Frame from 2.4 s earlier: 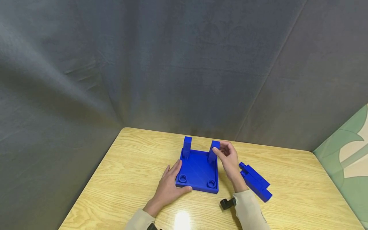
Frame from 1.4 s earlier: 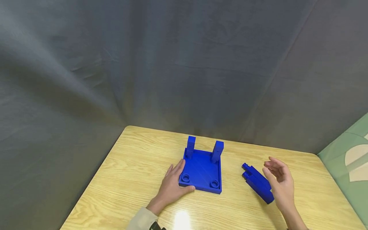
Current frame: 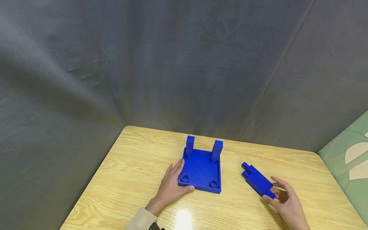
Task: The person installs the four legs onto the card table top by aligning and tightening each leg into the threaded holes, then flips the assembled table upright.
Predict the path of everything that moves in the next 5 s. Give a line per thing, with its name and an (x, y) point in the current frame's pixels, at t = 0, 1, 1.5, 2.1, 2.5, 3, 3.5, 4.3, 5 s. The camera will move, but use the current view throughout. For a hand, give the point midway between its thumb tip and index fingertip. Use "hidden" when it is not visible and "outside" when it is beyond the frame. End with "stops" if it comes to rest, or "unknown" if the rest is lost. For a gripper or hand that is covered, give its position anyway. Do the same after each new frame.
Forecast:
blue square table leg: (259, 187) (261, 186) (262, 186) (263, 183) (249, 176) (227, 176) (205, 173) (189, 169) (186, 170)
right hand: (272, 187) (275, 187) (276, 186) (277, 179) (263, 173) (238, 169) (210, 165) (192, 161) (188, 164)

